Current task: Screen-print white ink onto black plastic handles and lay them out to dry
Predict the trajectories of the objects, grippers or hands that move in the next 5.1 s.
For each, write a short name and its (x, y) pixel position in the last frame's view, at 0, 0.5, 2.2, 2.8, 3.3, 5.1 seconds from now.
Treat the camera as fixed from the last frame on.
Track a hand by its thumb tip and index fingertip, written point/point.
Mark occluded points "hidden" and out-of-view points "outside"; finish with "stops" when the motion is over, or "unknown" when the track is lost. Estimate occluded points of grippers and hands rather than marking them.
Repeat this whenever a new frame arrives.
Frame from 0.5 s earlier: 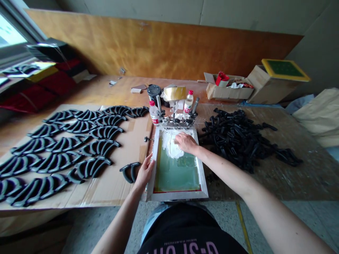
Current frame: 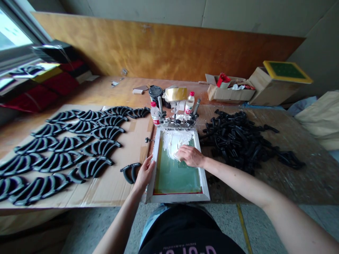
screen-printing frame with green mesh: (178, 164) (180, 146) (183, 126) (182, 128) (178, 163) (180, 139)
small ink-covered squeegee: (177, 155) (181, 119) stops
left hand: (156, 161)/(153, 157) (138, 136)/(149, 135) (131, 156)/(130, 160) (138, 128)/(142, 131) (144, 148)/(150, 149) (138, 126)/(148, 127)
right hand: (179, 154)/(177, 155) (198, 124)/(196, 123) (184, 152)/(181, 149) (177, 152)/(177, 147) unknown

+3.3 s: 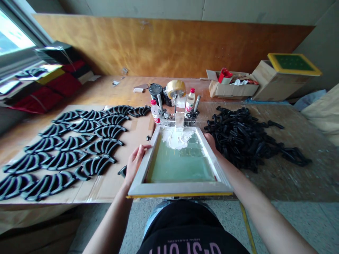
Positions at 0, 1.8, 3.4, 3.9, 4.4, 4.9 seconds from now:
screen-printing frame with green mesh: (179, 161) (181, 136) (178, 163) (179, 162) (179, 163) (182, 137)
small ink-covered squeegee: (180, 120) (180, 120) (180, 120) (175, 136) (178, 151) (180, 116)
left hand: (144, 146)/(151, 147) (137, 124)/(147, 125) (148, 152)/(153, 149) (156, 160)/(154, 154) (156, 160)/(154, 155) (138, 128)/(148, 127)

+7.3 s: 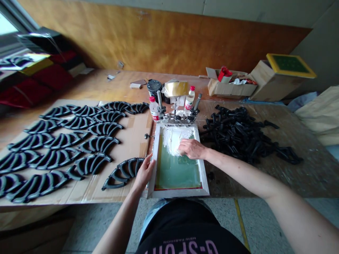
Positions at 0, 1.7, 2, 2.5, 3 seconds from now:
screen-printing frame with green mesh: (178, 161) (202, 119) stops
small ink-covered squeegee: (180, 149) (180, 112) stops
black plastic handle: (138, 166) (139, 163) (138, 163) (135, 158) (138, 158)
black plastic handle: (132, 167) (132, 167) (132, 167) (125, 160) (128, 159)
black plastic handle: (126, 169) (126, 169) (126, 169) (119, 165) (122, 163)
black plastic handle: (120, 173) (120, 173) (120, 173) (112, 173) (115, 171)
black plastic handle: (112, 181) (112, 181) (112, 181) (104, 179) (106, 177)
black plastic handle: hidden (101, 203) (102, 192) (96, 190) (97, 187)
left hand: (155, 160)/(154, 155) (103, 196)/(120, 199) (107, 187)/(115, 197) (112, 183)/(114, 181) (113, 181)/(113, 178)
right hand: (182, 149)/(181, 150) (134, 176)/(133, 173) (132, 172)/(134, 170) (122, 177)/(118, 171) (120, 180)/(122, 174)

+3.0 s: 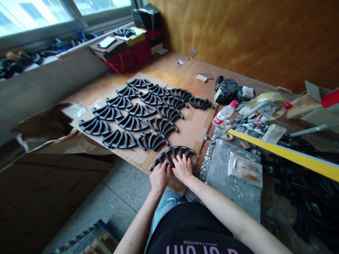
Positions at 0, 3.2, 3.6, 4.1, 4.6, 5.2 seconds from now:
screen-printing frame with green mesh: (289, 155) (273, 199) (244, 188) (254, 194) outside outside
small ink-covered squeegee: (274, 135) (274, 135) (259, 157) (262, 182) (295, 145) (295, 145)
left hand: (169, 166)/(166, 162) (242, 161)/(233, 159) (221, 170)/(212, 157) (227, 173)/(214, 158) (256, 152)/(246, 150) (221, 177)/(222, 182)
right hand: (172, 168)/(174, 162) (288, 172)/(280, 164) (253, 158)/(250, 155) (252, 177)/(248, 177) (296, 155)/(294, 149) (245, 188)/(239, 185)

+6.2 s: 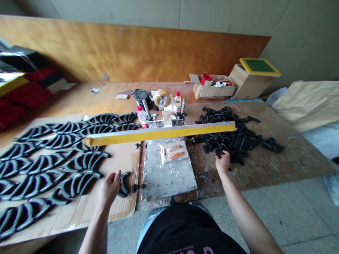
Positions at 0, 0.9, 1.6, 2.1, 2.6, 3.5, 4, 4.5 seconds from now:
screen-printing frame with green mesh: (163, 133) (169, 165) (170, 165) (170, 166) (166, 140) (162, 133) (162, 133) (169, 164)
small ink-covered squeegee: (167, 119) (167, 119) (164, 152) (166, 155) (166, 120) stops
black plastic handle: (219, 153) hidden hidden hidden hidden hidden (111, 187) (111, 187)
left hand: (122, 171)/(122, 178) (134, 157)/(142, 156) (147, 169)/(145, 162) (147, 167)/(144, 162) (123, 139)/(133, 133) unknown
right hand: (216, 156)/(219, 151) (192, 138)/(189, 135) (171, 153)/(169, 155) (170, 156)/(167, 157) (189, 130)/(187, 128) unknown

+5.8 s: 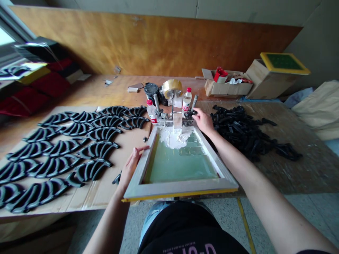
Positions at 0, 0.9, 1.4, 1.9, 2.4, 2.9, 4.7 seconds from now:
screen-printing frame with green mesh: (179, 161) (176, 132) (176, 132) (179, 163) (178, 163) (178, 163) (178, 131)
small ink-covered squeegee: (177, 121) (177, 121) (177, 121) (177, 121) (174, 146) (178, 147) (178, 115)
black plastic handle: hidden (114, 195) (118, 182) stops
black plastic handle: hidden hidden (182, 147) hidden hidden hidden (117, 187)
left hand: (139, 148)/(149, 147) (116, 194)/(124, 196) (129, 156)/(132, 161) (144, 149)/(151, 149) (155, 161)/(153, 155) (155, 161)/(152, 155) (118, 174)/(120, 183)
right hand: (194, 117)/(193, 110) (210, 130)/(209, 128) (186, 149)/(181, 146) (200, 135)/(196, 132) (179, 146)/(178, 147) (177, 149)/(175, 149) (195, 140)/(194, 140)

